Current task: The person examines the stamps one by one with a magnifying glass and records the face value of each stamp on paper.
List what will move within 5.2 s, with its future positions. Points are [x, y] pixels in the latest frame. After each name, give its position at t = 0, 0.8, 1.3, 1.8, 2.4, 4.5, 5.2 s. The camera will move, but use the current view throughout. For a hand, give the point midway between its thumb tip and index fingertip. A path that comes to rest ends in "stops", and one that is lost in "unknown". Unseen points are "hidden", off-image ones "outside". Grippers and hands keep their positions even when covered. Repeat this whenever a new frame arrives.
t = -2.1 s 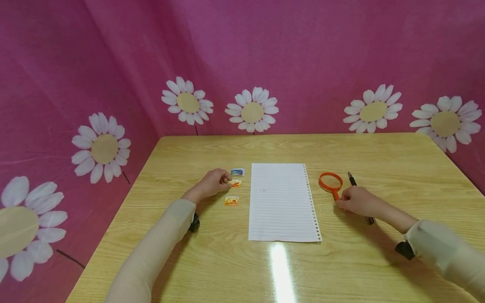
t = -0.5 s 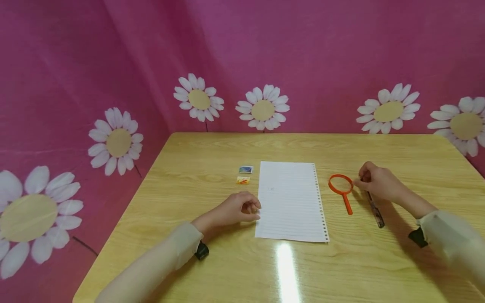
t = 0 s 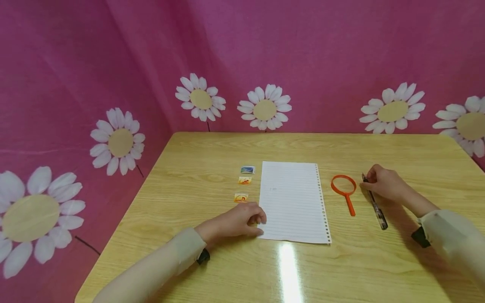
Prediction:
black pen: [375, 204] [377, 202] [382, 202] [379, 199] [383, 176] [321, 180] [316, 181]
right hand: [363, 181] [362, 177] [372, 183] [374, 185] [352, 180] [300, 185] [298, 186]

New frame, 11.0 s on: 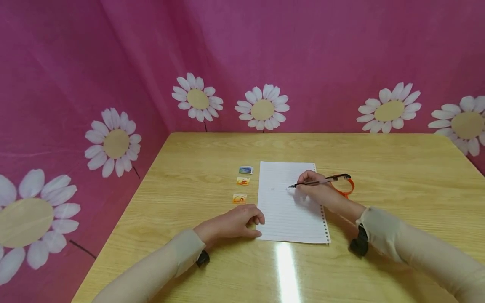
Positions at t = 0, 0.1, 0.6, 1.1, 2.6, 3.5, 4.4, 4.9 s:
black pen: [320, 181] [320, 181] [327, 182] [339, 181] [388, 182] [404, 185] [393, 200] [381, 204]
right hand: [298, 183] [297, 184] [305, 184] [313, 182] [351, 180] [367, 175] [377, 175] [367, 178]

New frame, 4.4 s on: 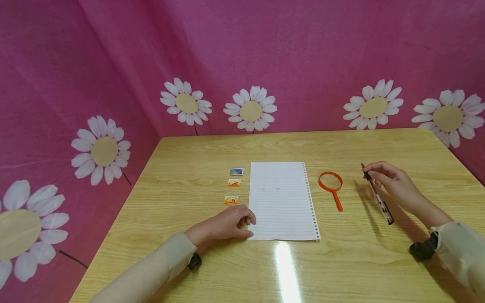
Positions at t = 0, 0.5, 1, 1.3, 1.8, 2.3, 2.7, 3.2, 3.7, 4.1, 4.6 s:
black pen: [377, 194] [367, 198] [361, 198] [357, 195] stops
orange magnifying glass: [332, 187] [332, 187] [332, 187] [332, 187] [332, 187] [332, 187] [332, 187] [332, 185] [329, 184] [325, 178] [317, 174]
left hand: [256, 227] [256, 226] [255, 227] [256, 220] [241, 186] [236, 174] stops
right hand: [362, 171] [354, 174] [346, 177] [349, 175] [347, 184] [342, 197] [341, 203] [336, 201] [337, 201] [337, 194] [332, 189]

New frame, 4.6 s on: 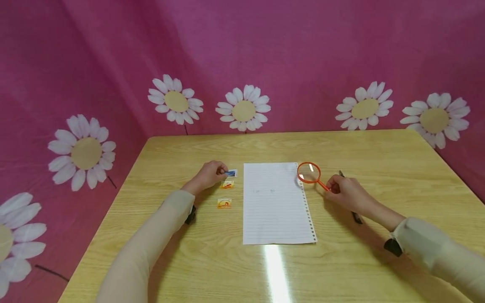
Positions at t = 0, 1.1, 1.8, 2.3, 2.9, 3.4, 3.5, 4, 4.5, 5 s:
orange magnifying glass: [312, 176] [294, 175] [282, 174] [274, 175] [263, 173] [254, 173] [252, 173] [248, 172] [244, 172] [244, 173]
right hand: [326, 190] [309, 185] [297, 183] [290, 183] [279, 179] [271, 178] [269, 178] [264, 177] stops

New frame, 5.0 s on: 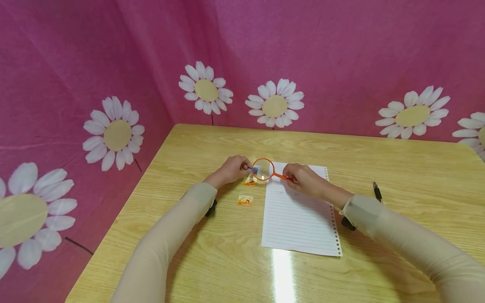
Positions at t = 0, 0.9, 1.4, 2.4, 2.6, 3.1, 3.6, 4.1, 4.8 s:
orange magnifying glass: [268, 172] [268, 172] [270, 173] [283, 173] [287, 174] [296, 174] [305, 176] [314, 178] [328, 179]
right hand: [287, 178] [286, 178] [288, 179] [303, 180] [306, 180] [314, 181] [323, 183] [331, 186] [345, 189]

